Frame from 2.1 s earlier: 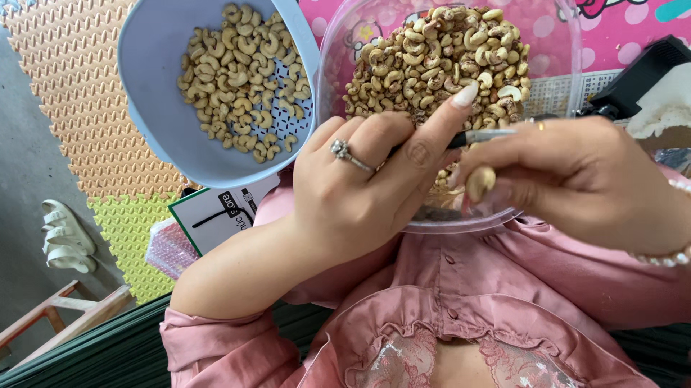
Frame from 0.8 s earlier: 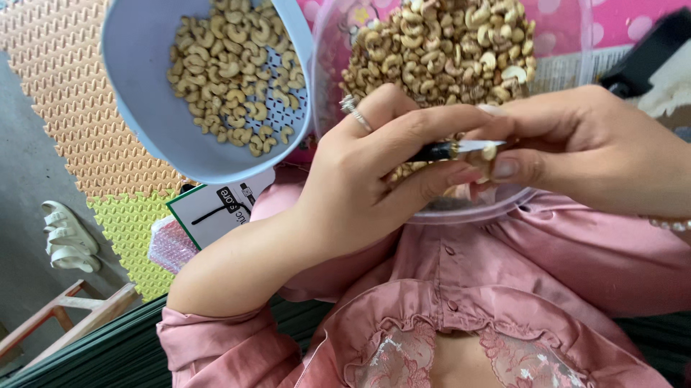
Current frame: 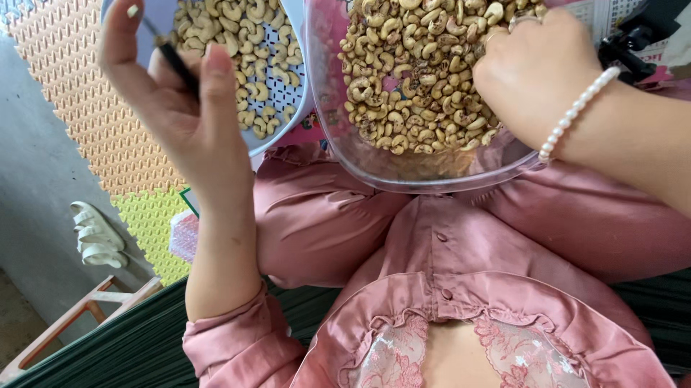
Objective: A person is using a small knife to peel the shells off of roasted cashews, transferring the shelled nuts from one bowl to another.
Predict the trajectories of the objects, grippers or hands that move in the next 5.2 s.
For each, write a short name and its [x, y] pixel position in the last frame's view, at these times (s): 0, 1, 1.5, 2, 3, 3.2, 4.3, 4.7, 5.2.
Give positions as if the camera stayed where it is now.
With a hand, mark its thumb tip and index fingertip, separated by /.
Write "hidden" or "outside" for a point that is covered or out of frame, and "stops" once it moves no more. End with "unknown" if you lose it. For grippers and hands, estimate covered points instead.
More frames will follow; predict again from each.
small black-handled knife: [173, 57] [393, 102] [440, 111] [436, 105] [449, 115] [448, 113] [454, 120] [450, 118] [451, 113]
cashew nut: hidden [473, 89] [471, 93] [499, 95] [497, 106] [495, 104] [490, 114] [492, 105] [493, 105]
left hand: [215, 48]/[139, 12] [377, 111]/[387, 100] [433, 123]/[427, 108] [429, 117]/[424, 102] [440, 120]/[441, 118] [437, 116]/[439, 124] [442, 127]/[441, 115] [442, 123]/[427, 116] [446, 124]/[426, 117]
right hand: [505, 72]/[505, 84] [476, 121]/[483, 86] [483, 125]/[459, 64] [485, 125]/[479, 73] [492, 111]/[481, 79] [488, 109]/[475, 81] [485, 115]/[469, 100] [483, 116]/[472, 83] [479, 119]/[468, 87]

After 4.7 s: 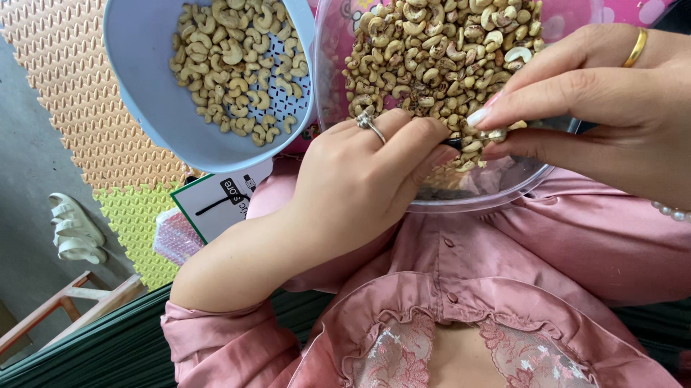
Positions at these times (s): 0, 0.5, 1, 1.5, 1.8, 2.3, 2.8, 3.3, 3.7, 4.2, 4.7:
small black-handled knife: [453, 143] [454, 139] [458, 139] [456, 149] [453, 170] [450, 141] [455, 148] [450, 141] [455, 140] [450, 153] [451, 137]
left hand: [445, 149]/[431, 139] [449, 149]/[430, 141] [446, 149]/[435, 139] [453, 141]/[442, 170] [451, 162]/[433, 182] [446, 149]/[430, 135] [448, 149]/[442, 152] [443, 147]/[432, 133] [447, 152]/[428, 149] [448, 142]/[440, 177] [452, 149]/[429, 138]
right hand: [484, 144]/[477, 113] [480, 146]/[472, 115] [486, 144]/[469, 122] [494, 152]/[467, 128] [493, 142]/[480, 122] [488, 157]/[486, 115] [494, 158]/[486, 119] [498, 154]/[482, 116] [503, 148]/[484, 114] [520, 151]/[485, 120] [499, 149]/[490, 105]

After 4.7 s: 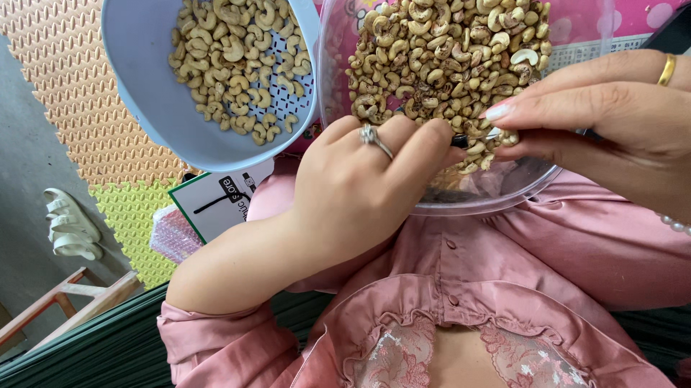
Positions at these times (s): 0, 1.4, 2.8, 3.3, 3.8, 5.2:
small black-handled knife: [458, 141] [459, 137] [374, 69] [308, 87] [221, 63] [504, 133]
cashew nut: [505, 136] hidden hidden [381, 103] hidden hidden
left hand: [459, 154]/[434, 142] [457, 124]/[458, 169] [447, 88]/[435, 62] [367, 92]/[366, 98] [265, 54]/[245, 56] [506, 172]/[515, 104]
right hand: [505, 154]/[497, 109] [530, 135]/[488, 99] unknown

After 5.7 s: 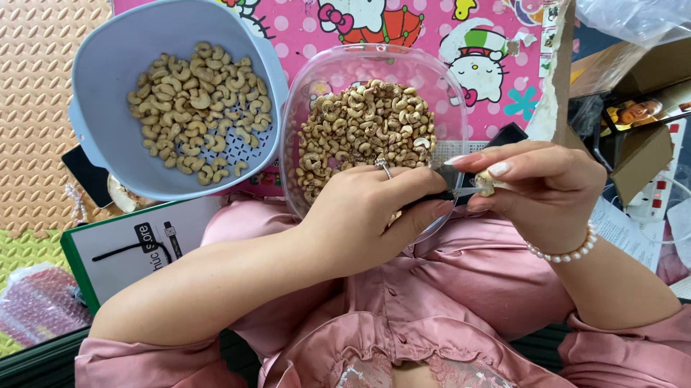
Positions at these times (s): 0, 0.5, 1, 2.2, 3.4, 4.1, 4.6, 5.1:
small black-handled knife: [441, 195] [432, 197] [429, 184] [431, 181] [427, 183] [428, 184] [427, 185] [423, 177]
cashew nut: [485, 183] [477, 188] [475, 182] [467, 170] [466, 162] [466, 162] [461, 166] [461, 166]
left hand: [445, 206]/[436, 193] [438, 211]/[445, 192] [434, 192]/[421, 185] [434, 187]/[430, 174] [432, 191]/[429, 182] [435, 192]/[428, 187] [433, 191]/[423, 195] [429, 182]/[417, 182]
right hand: [470, 210]/[505, 177] [464, 213]/[494, 180] [467, 213]/[487, 168] [460, 197]/[480, 162] [462, 191]/[480, 149] [460, 191]/[482, 151] [456, 197]/[476, 156] [454, 198]/[479, 160]

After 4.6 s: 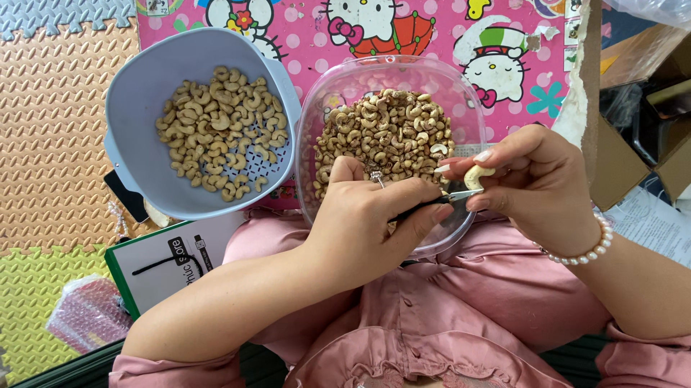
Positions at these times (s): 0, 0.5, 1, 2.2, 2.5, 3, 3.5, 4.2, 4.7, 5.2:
small black-handled knife: [437, 200] [433, 192] [437, 198] [375, 163] [382, 161] [334, 112] [154, 137] [270, 140] [305, 158] [301, 164]
cashew nut: [475, 177] [475, 177] [476, 172] [429, 170] [429, 155] hidden hidden hidden hidden hidden
left hand: [443, 207]/[434, 210] [439, 198]/[427, 197] [446, 205]/[437, 197] [425, 172]/[405, 162] [422, 173]/[419, 146] [376, 111]/[380, 95] [178, 124]/[196, 123] [308, 127]/[301, 131] [338, 154]/[337, 163] [333, 157]/[333, 165]
right hand: [471, 209]/[490, 166] [469, 209]/[493, 169] [470, 204]/[496, 162] [439, 186]/[441, 152] [440, 157]/[460, 144] [478, 124]/[469, 110] [444, 157]/[452, 134] [407, 172]/[407, 179] [448, 128]/[445, 134] [424, 125]/[430, 141]

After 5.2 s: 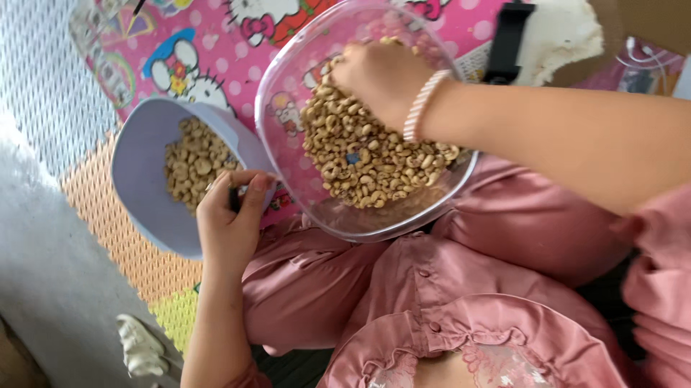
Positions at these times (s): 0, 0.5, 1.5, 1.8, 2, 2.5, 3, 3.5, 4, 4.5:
small black-handled knife: [234, 197] [264, 172] [289, 139] [336, 139] [336, 134] [346, 140] stops
cashew nut: hidden [334, 128] [362, 102] [354, 114] [351, 121] [362, 123] [366, 126] [365, 123] [358, 120] [359, 121]
left hand: [261, 177]/[270, 181] [288, 153]/[302, 162] [302, 132]/[304, 122] [340, 143]/[335, 131] [337, 140]/[334, 128] [348, 146]/[348, 130] [348, 147]/[351, 131] [349, 141]/[348, 128] stops
right hand: [363, 85]/[373, 100] [338, 121]/[320, 122] [361, 120]/[358, 93] [358, 129]/[351, 103] [357, 134]/[347, 110] [361, 139]/[353, 113] [363, 137]/[360, 114] [356, 134]/[359, 112] stops

